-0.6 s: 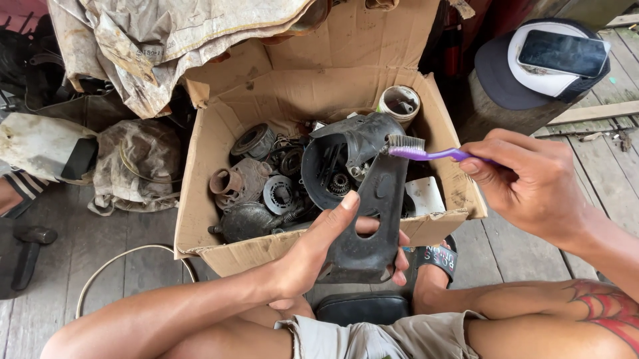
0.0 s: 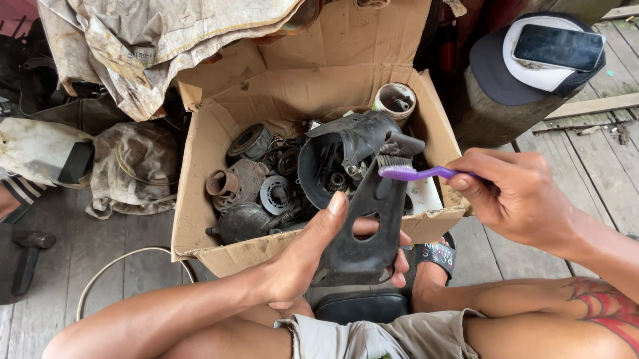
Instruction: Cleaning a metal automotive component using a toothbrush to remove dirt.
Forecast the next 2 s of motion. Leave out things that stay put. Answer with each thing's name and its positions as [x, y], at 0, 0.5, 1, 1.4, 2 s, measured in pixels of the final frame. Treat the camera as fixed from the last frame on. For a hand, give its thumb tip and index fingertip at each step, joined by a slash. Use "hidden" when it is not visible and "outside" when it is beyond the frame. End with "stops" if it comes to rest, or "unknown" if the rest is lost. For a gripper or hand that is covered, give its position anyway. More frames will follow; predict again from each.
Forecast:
dark metal bracket with holes: [370, 219] [369, 219] [368, 216] [366, 211] [362, 200]
purple toothbrush: [433, 173] [502, 118] [431, 164] stops
left hand: [340, 196]/[407, 247] [344, 188]/[406, 251] [345, 188]/[404, 245] [345, 186]/[397, 237] [351, 198]/[370, 241]
right hand: [457, 177]/[448, 176] [521, 139]/[502, 176] [455, 170]/[471, 209] [456, 166]/[466, 195] [467, 176]/[479, 190]

